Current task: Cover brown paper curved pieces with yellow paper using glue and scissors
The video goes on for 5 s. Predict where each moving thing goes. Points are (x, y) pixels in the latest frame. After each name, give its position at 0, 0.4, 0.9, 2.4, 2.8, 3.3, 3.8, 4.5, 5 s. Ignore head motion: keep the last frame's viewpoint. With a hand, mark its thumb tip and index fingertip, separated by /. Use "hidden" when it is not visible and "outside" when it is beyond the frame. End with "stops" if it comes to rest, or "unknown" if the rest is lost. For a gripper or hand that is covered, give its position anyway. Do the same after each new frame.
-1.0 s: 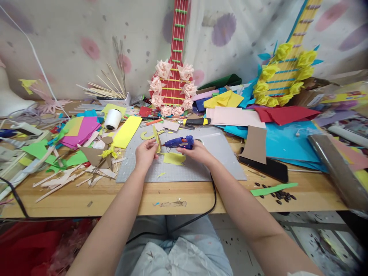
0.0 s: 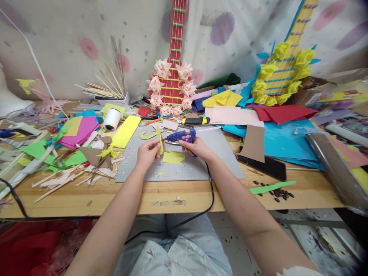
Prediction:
blue hot glue gun: (184, 136) (184, 136) (186, 136) (185, 134) (186, 135) (185, 135) (184, 137) (186, 139) (182, 144)
right hand: (178, 142)/(184, 149) (179, 142)/(184, 149) (180, 141)/(186, 148) (180, 139)/(186, 145) (180, 140)/(185, 146) (180, 140)/(186, 146) (179, 143)/(182, 144) (181, 146)/(182, 146) (178, 151)/(178, 148)

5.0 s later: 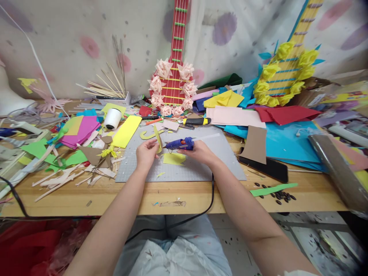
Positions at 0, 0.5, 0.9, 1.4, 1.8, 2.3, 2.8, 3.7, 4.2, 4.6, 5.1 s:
blue hot glue gun: (182, 144) (181, 144) (181, 144) (181, 143) (182, 141) (182, 142) (183, 142) (182, 138) (182, 136) (215, 128) (213, 130)
right hand: (178, 152)/(178, 148) (177, 151)/(177, 148) (177, 151)/(177, 149) (177, 150)/(177, 146) (178, 149)/(177, 144) (178, 149)/(178, 145) (178, 149)/(178, 145) (178, 145)/(180, 144) (177, 142)/(180, 142) (206, 130)/(208, 133) (212, 144)/(224, 141)

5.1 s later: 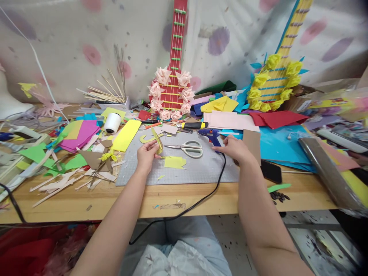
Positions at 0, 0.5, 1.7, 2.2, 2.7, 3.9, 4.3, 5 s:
curved brown and yellow paper piece: (159, 143) (161, 139) (164, 152) (162, 149) (163, 149) (165, 144) stops
left hand: (161, 144)/(158, 141) (164, 145)/(160, 141) (162, 147)/(155, 142) (158, 143)/(154, 141) (159, 143)/(152, 140) (153, 141)/(147, 138) (144, 140)/(146, 136) (146, 138)/(150, 138)
right hand: (210, 147)/(221, 144) (161, 151)/(166, 140) (165, 153)/(168, 147) (162, 146)/(166, 143) (164, 145)/(166, 143) (169, 144)/(172, 142) (170, 144)/(172, 141) (171, 143)/(173, 140)

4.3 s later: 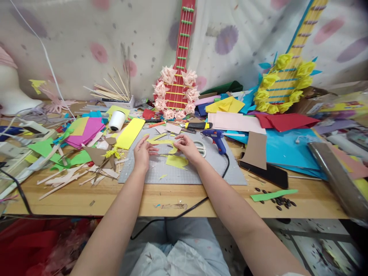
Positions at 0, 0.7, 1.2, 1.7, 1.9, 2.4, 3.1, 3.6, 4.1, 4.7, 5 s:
curved brown and yellow paper piece: (167, 143) (168, 142) (168, 143) (168, 141) (162, 142) (162, 143) (156, 138) (162, 139) (172, 140) (180, 136) (180, 136)
small yellow paper scrap: (177, 162) (177, 162) (177, 162) (177, 162) (177, 162) (177, 162) (177, 162) (177, 162) (177, 162) (179, 160) (141, 146)
left hand: (147, 139)/(149, 135) (150, 137)/(153, 137) (151, 137)/(154, 139) (163, 143)/(162, 138) (166, 144)/(165, 143) (160, 140)/(165, 143) (160, 142)/(157, 137) (163, 143)/(161, 137) (161, 143)/(161, 143) (175, 159)/(176, 154) (139, 147)/(136, 138)
right hand: (173, 143)/(175, 140) (174, 143)/(177, 139) (174, 144)/(176, 140) (173, 143)/(176, 141) (169, 146)/(170, 147) (170, 146)/(172, 145) (174, 144)/(176, 144) (188, 138)/(196, 145) (179, 146)/(183, 143) (187, 143)/(190, 141) (187, 142)/(190, 141)

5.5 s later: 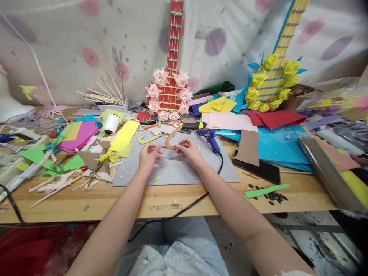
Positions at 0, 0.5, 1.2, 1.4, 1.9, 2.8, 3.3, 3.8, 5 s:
blue hot glue gun: (208, 135) (208, 135) (208, 134) (202, 128) (179, 142) (179, 143) (178, 143) (181, 140) (173, 145)
curved brown and yellow paper piece: (168, 140) (165, 143) (151, 140) (150, 139) (151, 139) stops
left hand: (162, 145)/(159, 146) (165, 149)/(164, 150) (153, 145)/(152, 145) (153, 145)/(153, 145) (153, 145)/(153, 145) stops
right hand: (175, 145)/(181, 144) (171, 149)/(176, 148) (204, 140)/(209, 139) (195, 138)/(195, 138) (176, 148)/(181, 155) (175, 149)/(182, 155) (175, 149)/(181, 155) (176, 148)/(181, 154) (170, 152)/(176, 154)

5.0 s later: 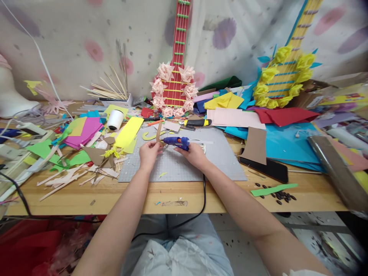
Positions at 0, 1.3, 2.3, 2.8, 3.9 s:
blue hot glue gun: (178, 142) (215, 132) stops
right hand: (175, 149)/(180, 151) (218, 140)/(227, 141) (165, 148)/(165, 146) (166, 151)/(162, 149) (166, 155)/(160, 132)

